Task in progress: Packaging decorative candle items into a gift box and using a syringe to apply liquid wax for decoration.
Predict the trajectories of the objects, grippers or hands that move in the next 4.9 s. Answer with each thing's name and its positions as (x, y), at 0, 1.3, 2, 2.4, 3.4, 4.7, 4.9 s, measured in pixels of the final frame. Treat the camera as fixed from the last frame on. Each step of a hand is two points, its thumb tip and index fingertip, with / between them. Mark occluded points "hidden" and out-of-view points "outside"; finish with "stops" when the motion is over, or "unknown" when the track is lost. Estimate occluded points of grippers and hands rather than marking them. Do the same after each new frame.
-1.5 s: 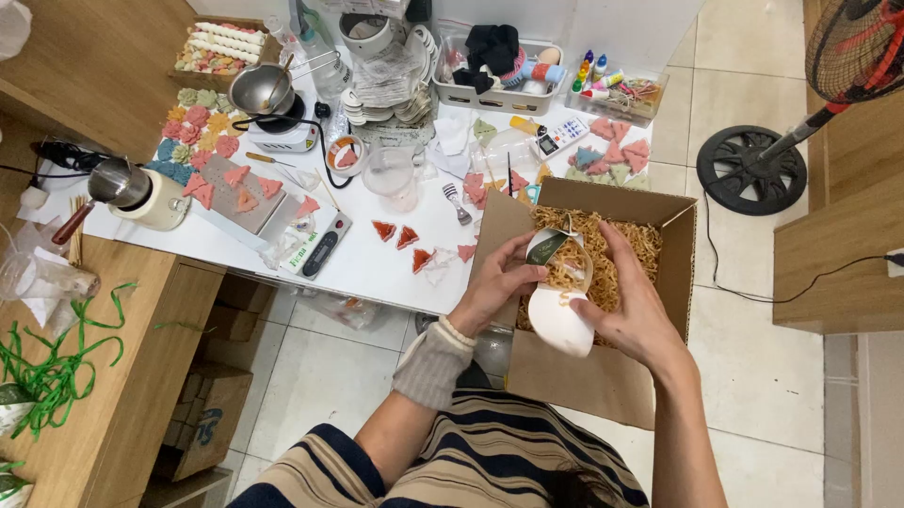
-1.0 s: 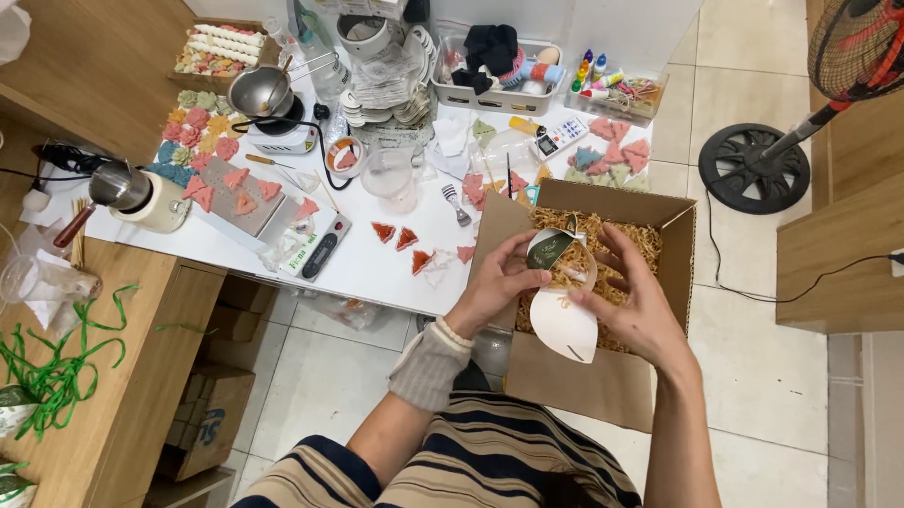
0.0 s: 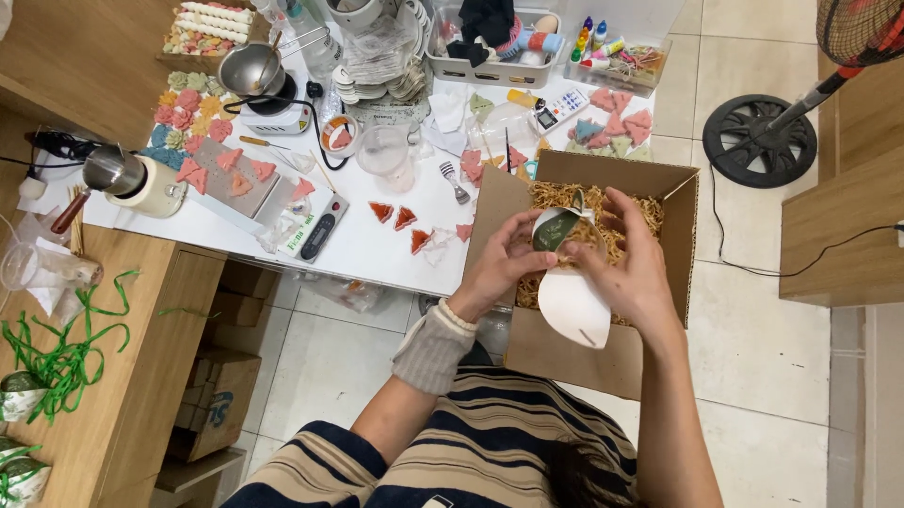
leaf-patterned paper gift box: (566, 247) (566, 247) (438, 247) (250, 281) (31, 433) (109, 348) (111, 339)
left hand: (551, 259)/(544, 214) (557, 241)/(564, 224) (431, 240)/(441, 235) (242, 274)/(242, 259) (35, 421)/(17, 438) (114, 354)/(108, 345) (119, 346)/(112, 336)
right hand: (571, 249)/(611, 188) (584, 257)/(608, 212) (447, 257)/(451, 249) (253, 290)/(251, 279) (187, 322)/(188, 309) (102, 342)/(104, 334) (112, 341)/(113, 335)

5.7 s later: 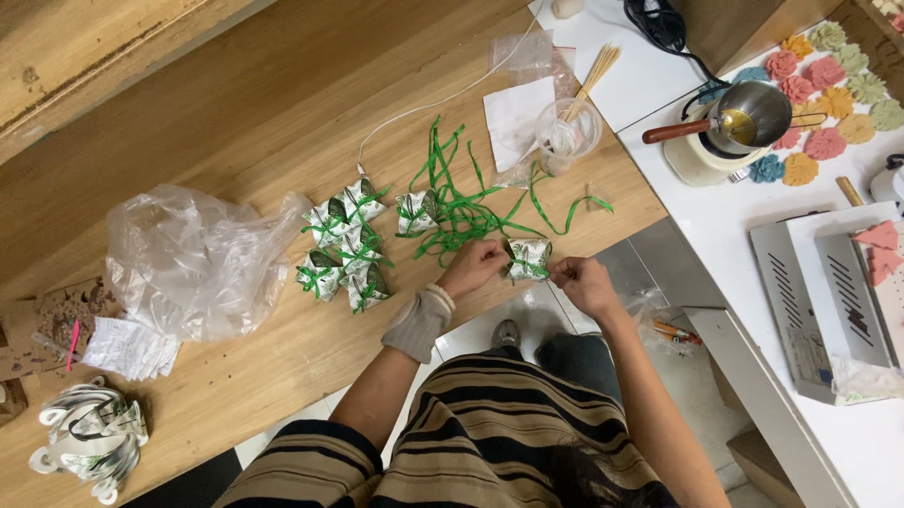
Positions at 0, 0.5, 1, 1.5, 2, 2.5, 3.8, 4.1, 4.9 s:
leaf-patterned paper gift box: (528, 258) (519, 262) (519, 259) (519, 256) (528, 267) (514, 268) (569, 235) (563, 245) (574, 254)
green ribbon: (528, 264) (527, 283) (524, 283) (519, 273) (528, 282) (512, 279) (574, 240) (564, 251) (572, 265)
left hand: (504, 258)/(496, 265) (524, 298)/(523, 303) (517, 279)/(518, 280) (507, 274)/(507, 275) (516, 279)/(517, 292) (487, 275)/(492, 274) (530, 214)/(524, 222) (533, 217)/(527, 176) (568, 254)/(564, 251)
right hand: (556, 273)/(556, 272) (541, 292)/(541, 298) (529, 298)/(525, 297) (528, 288)/(526, 283) (527, 291)/(531, 286) (541, 292)/(540, 292) (597, 244)/(594, 267) (579, 272)/(601, 284) (581, 289)/(583, 280)

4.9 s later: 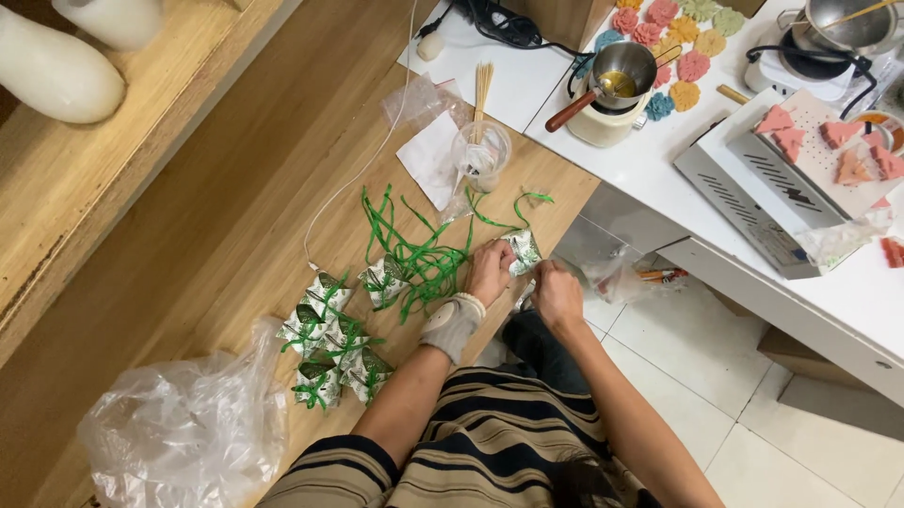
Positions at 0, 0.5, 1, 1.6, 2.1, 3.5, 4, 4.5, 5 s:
leaf-patterned paper gift box: (520, 253) (515, 246) (509, 247) (501, 249) stops
left hand: (515, 255)/(510, 254) (499, 263)/(491, 263) (508, 290)/(503, 281) (510, 262)/(512, 261) (518, 267)/(519, 259) (507, 260)/(506, 262) (514, 271)/(508, 270) (502, 261)/(499, 253) (498, 260)/(500, 254)
right hand: (542, 280)/(540, 272) (537, 267)/(533, 262) (532, 268)/(529, 260) (536, 262)/(528, 249) (528, 264)/(515, 249) (516, 268)/(513, 264) (517, 262)/(514, 257) (523, 258)/(525, 254) (514, 257)/(518, 256)

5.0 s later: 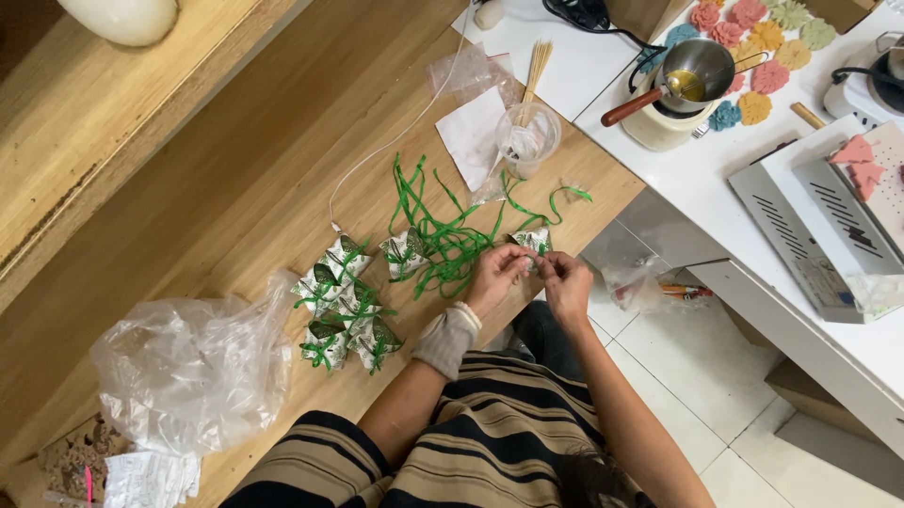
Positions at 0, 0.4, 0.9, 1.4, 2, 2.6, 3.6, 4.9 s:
leaf-patterned paper gift box: (531, 246) (520, 248) (516, 246) (516, 249) (508, 249) (513, 253) (513, 254) (506, 258)
green ribbon: (538, 254) (532, 259) (522, 263) (530, 263) (529, 267) (527, 267) (516, 273) (510, 274)
left hand: (526, 260)/(529, 254) (500, 257)/(503, 258) (511, 281)/(509, 279) (519, 268)/(523, 261) (523, 268)/(527, 260) (522, 276)/(518, 270) (517, 269)/(510, 261) (502, 270)/(501, 266)
right hand: (542, 260)/(546, 260) (554, 280)/(560, 266) (532, 259)/(532, 255) (540, 268)/(541, 263) (537, 263)/(539, 256) (525, 271)/(539, 268) (525, 267)/(525, 273) (516, 276)/(518, 273)

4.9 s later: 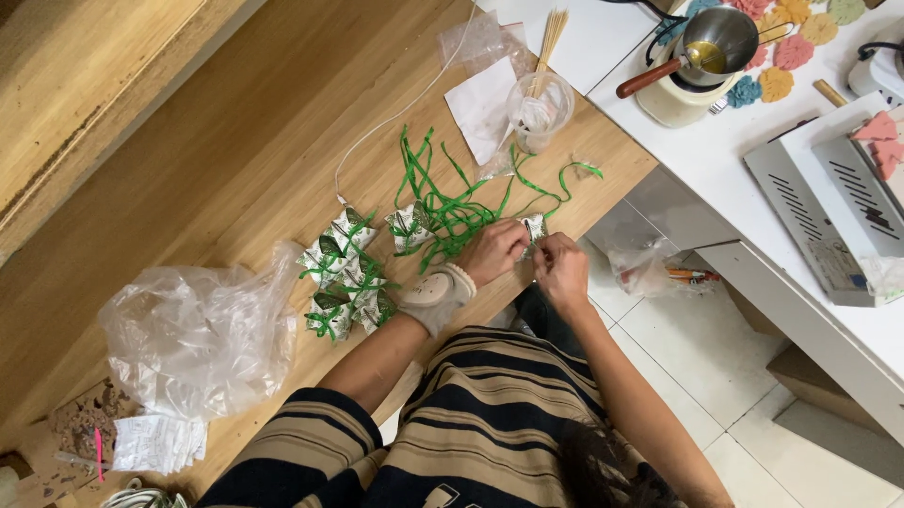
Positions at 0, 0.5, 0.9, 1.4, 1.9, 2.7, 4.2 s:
leaf-patterned paper gift box: (528, 231) (532, 234) (534, 218) (639, 184) (695, 187) (528, 240) (540, 240)
green ribbon: (531, 248) (543, 248) (563, 238) (681, 262) (743, 285) (533, 250) (547, 255)
left hand: (523, 244)/(522, 239) (526, 251)/(536, 240) (540, 241)/(555, 229) (604, 246)/(613, 236) (637, 264)/(645, 260) (535, 253)/(527, 246) (528, 264)/(525, 237)
right hand: (537, 251)/(539, 247) (536, 253)/(538, 251) (562, 247)/(549, 235) (629, 250)/(619, 237) (663, 252)/(655, 250) (542, 249)/(539, 252) (557, 260)/(559, 241)

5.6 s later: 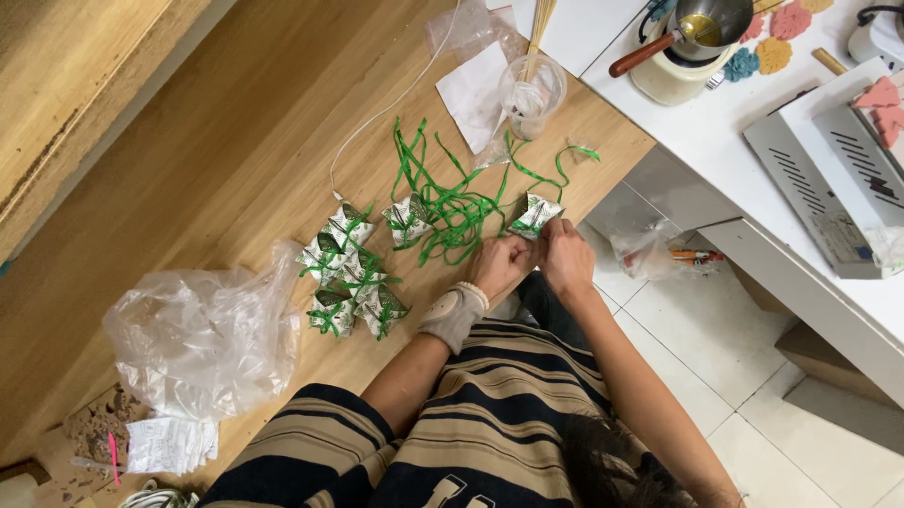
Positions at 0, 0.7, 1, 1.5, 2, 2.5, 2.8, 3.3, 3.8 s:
leaf-patterned paper gift box: (534, 216) (448, 187) (459, 191) (493, 204) (534, 219) stops
green ribbon: (527, 230) (444, 196) (453, 197) (521, 215) (619, 240) (776, 280) stops
left hand: (525, 252)/(526, 249) (429, 206)/(430, 203) (442, 210)/(417, 183) (786, 432)/(791, 416) outside outside outside outside outside
right hand: (539, 240)/(548, 235) (539, 272)/(536, 252) (604, 323)/(602, 308) (864, 481)/(863, 466) outside outside outside outside outside

